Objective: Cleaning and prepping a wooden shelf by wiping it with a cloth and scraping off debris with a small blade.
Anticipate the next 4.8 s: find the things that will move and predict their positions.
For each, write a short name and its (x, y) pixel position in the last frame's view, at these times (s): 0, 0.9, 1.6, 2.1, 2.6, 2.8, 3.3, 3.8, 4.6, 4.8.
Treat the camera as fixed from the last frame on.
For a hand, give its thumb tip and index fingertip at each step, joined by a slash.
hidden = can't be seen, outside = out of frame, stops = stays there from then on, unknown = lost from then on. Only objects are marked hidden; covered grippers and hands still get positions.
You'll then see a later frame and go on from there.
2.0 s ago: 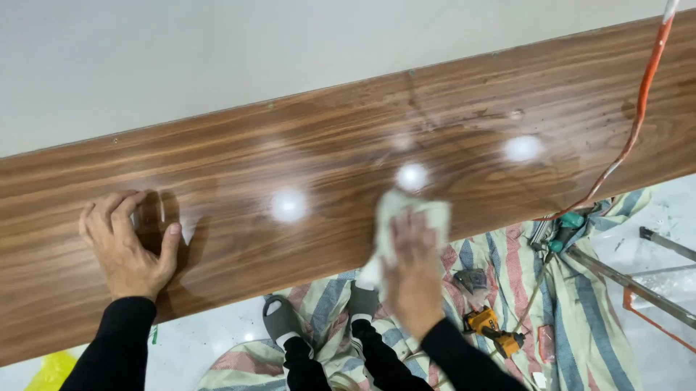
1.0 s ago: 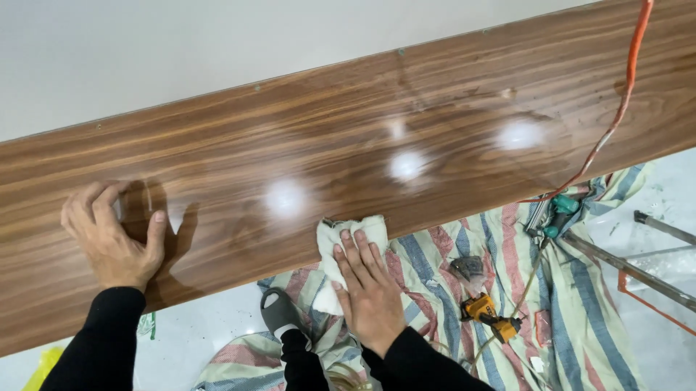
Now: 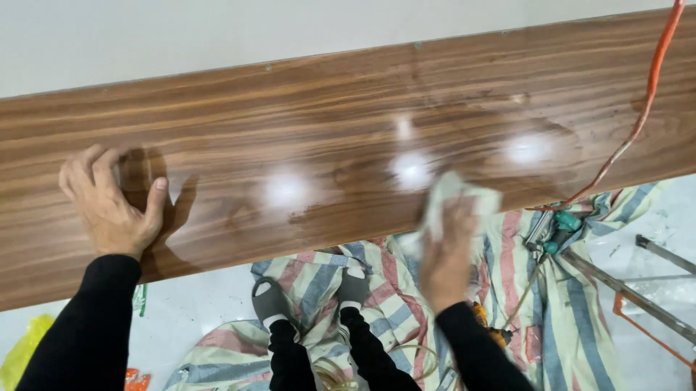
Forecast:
white cloth: (455, 212) (496, 267) (419, 201) (315, 226) (242, 237) (471, 185) (403, 188) (190, 137) (483, 168) (497, 175)
left hand: (161, 180)/(126, 151) (157, 181)/(122, 149) (158, 177)/(123, 146) (156, 178)/(126, 151) (151, 182)/(137, 153) (160, 186)/(147, 155) (141, 185)/(146, 155) (117, 187)/(122, 149) (129, 184)/(128, 147) (135, 184)/(132, 148)
right hand: (429, 232)/(448, 197) (563, 266)/(521, 233) (420, 229)/(405, 205) (304, 254)/(297, 249) (222, 269)/(211, 256) (447, 189)/(468, 163) (378, 203)/(393, 168) (136, 177)/(138, 130) (453, 167)/(481, 140) (460, 161)/(505, 151)

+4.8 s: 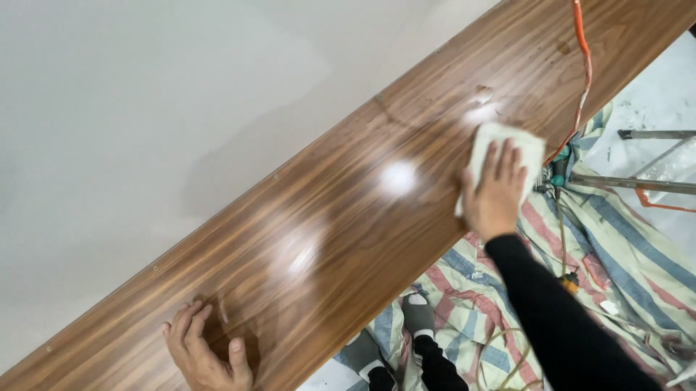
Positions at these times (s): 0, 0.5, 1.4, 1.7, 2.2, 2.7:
white cloth: (502, 165) (527, 139) (443, 137) (401, 141) (566, 29) (659, 42)
left hand: (235, 341)/(210, 311) (242, 334)/(213, 306) (467, 150)/(436, 125) (423, 154)/(396, 122) (570, 58)/(574, 28) (454, 150)/(440, 128)
right hand: (467, 169)/(496, 142) (494, 135)/(521, 111) (431, 165)/(417, 135) (569, 236)/(551, 237) (611, 35)/(603, 22) (636, 42)/(663, 21)

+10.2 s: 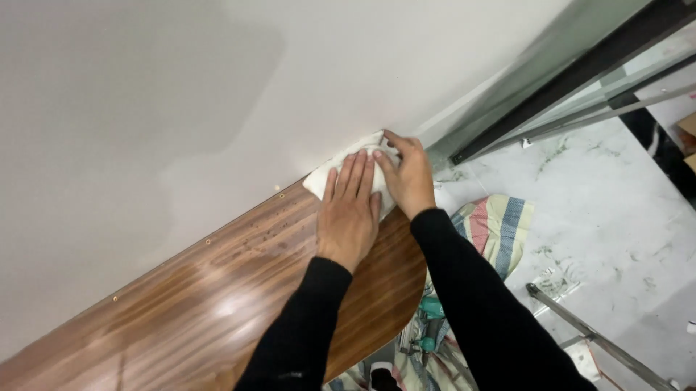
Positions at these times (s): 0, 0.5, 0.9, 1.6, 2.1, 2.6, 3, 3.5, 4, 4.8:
white cloth: (353, 174) (344, 171) (162, 330) (250, 238) (291, 213) (248, 247) (338, 183) (337, 181) (334, 187) (340, 192)
left hand: (381, 202)/(374, 166) (368, 212)/(363, 169) (192, 362)/(172, 322) (255, 282)/(254, 235) (296, 256)/(298, 211) (264, 302)/(257, 250) (342, 235)/(342, 187) (355, 223)/(348, 183) (350, 218)/(343, 183) (366, 218)/(354, 182)
right hand: (378, 157)/(386, 140) (372, 177)/(371, 153) (171, 345)/(165, 304) (264, 258)/(253, 231) (304, 231)/(301, 202) (259, 267)/(254, 239) (346, 203)/(342, 173) (356, 187)/(349, 165) (352, 175)/(344, 170) (357, 171)/(349, 170)

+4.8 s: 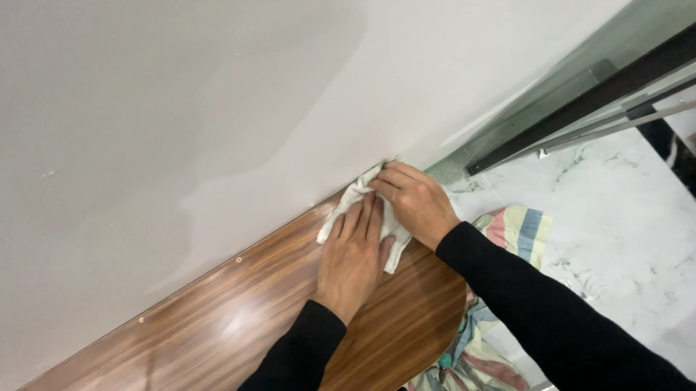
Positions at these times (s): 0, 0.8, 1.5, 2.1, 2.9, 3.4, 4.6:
white cloth: (364, 206) (378, 221) (411, 267) (396, 215) (415, 254) (414, 235) (430, 287)
left hand: (393, 234)/(380, 197) (401, 267)/(390, 228) (432, 305)/(424, 266) (424, 255)/(419, 219) (441, 279)/(442, 243) (438, 261)/(437, 224) (450, 315)/(452, 280)
right hand: (381, 185)/(373, 183) (387, 222)/(379, 210) (439, 275)/(423, 242) (438, 227)/(417, 196) (440, 246)/(443, 240) (439, 228)/(441, 221) (453, 284)/(454, 279)

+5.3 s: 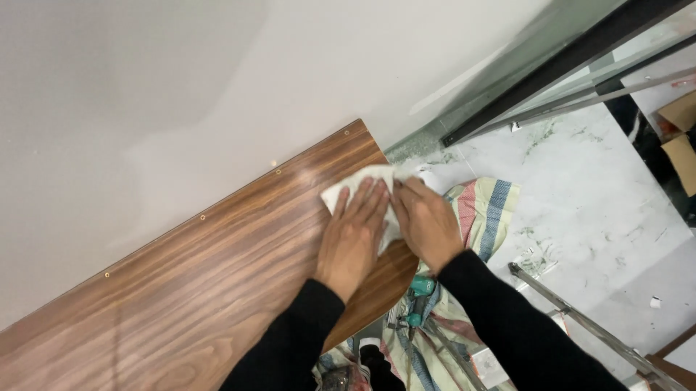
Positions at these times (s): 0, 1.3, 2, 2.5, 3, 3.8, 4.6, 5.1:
white cloth: (364, 199) (367, 191) (200, 222) outside outside outside outside outside
left hand: (385, 230)/(387, 200) (390, 222)/(387, 185) outside outside outside outside outside outside
right hand: (393, 204)/(394, 204) (391, 187)/(396, 187) (225, 229)/(216, 220) outside outside outside outside outside

